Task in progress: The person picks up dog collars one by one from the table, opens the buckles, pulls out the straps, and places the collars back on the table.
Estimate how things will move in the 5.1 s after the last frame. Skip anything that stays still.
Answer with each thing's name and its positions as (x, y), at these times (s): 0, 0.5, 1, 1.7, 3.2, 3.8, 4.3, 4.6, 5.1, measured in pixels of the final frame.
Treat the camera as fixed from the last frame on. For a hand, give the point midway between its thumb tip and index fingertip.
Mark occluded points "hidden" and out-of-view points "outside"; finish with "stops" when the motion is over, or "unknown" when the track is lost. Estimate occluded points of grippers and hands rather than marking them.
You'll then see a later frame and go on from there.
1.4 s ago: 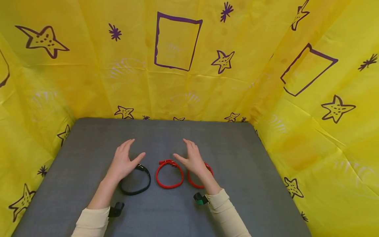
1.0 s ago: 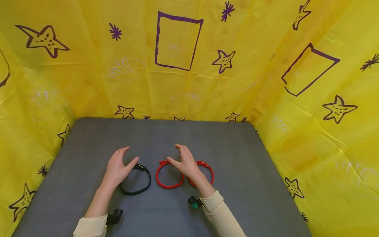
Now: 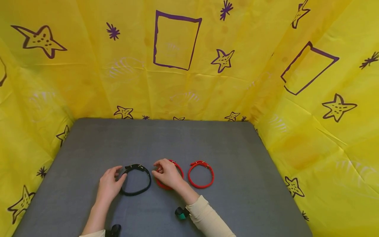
black dog collar: (135, 180) (135, 180) (137, 180) (137, 179) (157, 171) (163, 167) (164, 158) (165, 159) (166, 160)
left hand: (119, 172) (120, 175) (121, 176) (121, 175) (142, 167) (147, 165) (150, 157) (153, 158) (156, 161)
right hand: (150, 170) (149, 172) (148, 174) (147, 174) (167, 167) (173, 162) (175, 155) (172, 154) (170, 158)

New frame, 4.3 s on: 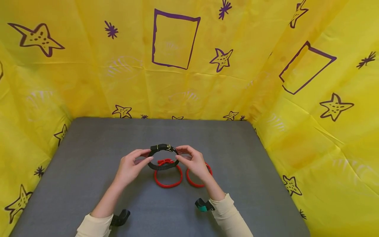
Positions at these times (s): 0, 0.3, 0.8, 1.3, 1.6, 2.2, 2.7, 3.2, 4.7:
black dog collar: (163, 157) (164, 158) (165, 159) (164, 163) (165, 164) stops
left hand: (149, 156) (152, 158) (154, 160) (160, 163) (161, 165) (160, 164) (161, 165) (160, 166) (158, 166)
right hand: (174, 154) (171, 153) (169, 157) (165, 162) (165, 164) (167, 162) (163, 164) (162, 165) (165, 163)

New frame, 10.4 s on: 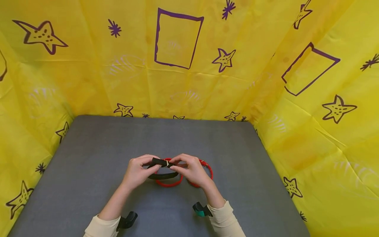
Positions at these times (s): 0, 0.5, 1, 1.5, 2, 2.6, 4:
black dog collar: (163, 169) (162, 169) (162, 170) (163, 171) (164, 172) (164, 173) (165, 178)
left hand: (158, 167) (156, 165) (156, 164) (155, 166) (156, 166) (158, 169) (150, 161)
right hand: (167, 168) (169, 168) (168, 169) (167, 169) (169, 169) (169, 169) (178, 163)

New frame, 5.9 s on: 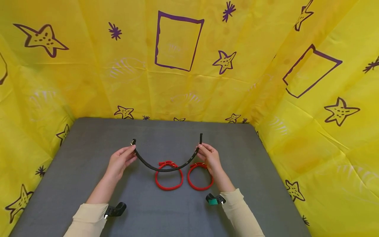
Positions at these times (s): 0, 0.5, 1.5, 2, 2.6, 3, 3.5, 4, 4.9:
black dog collar: (168, 170) (168, 158) (168, 143) (170, 140) (169, 137) (169, 138) stops
left hand: (131, 148) (129, 144) (127, 138) (131, 137) (131, 135) (131, 136) (132, 137) (132, 137) (139, 139)
right hand: (197, 146) (200, 142) (201, 138) (200, 139) (199, 136) (199, 136) (198, 137) (198, 137) (194, 139)

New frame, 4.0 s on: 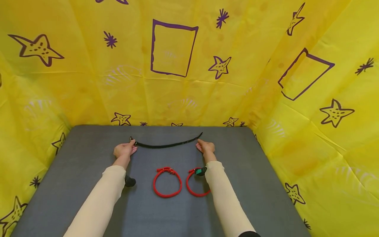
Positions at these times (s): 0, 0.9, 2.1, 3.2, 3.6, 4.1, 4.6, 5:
left hand: (129, 143) (136, 146) (145, 164) (152, 178) (153, 180) (153, 181) (153, 181) (151, 177)
right hand: (196, 142) (192, 143) (180, 158) (173, 172) (172, 174) (172, 175) (172, 174) (172, 171)

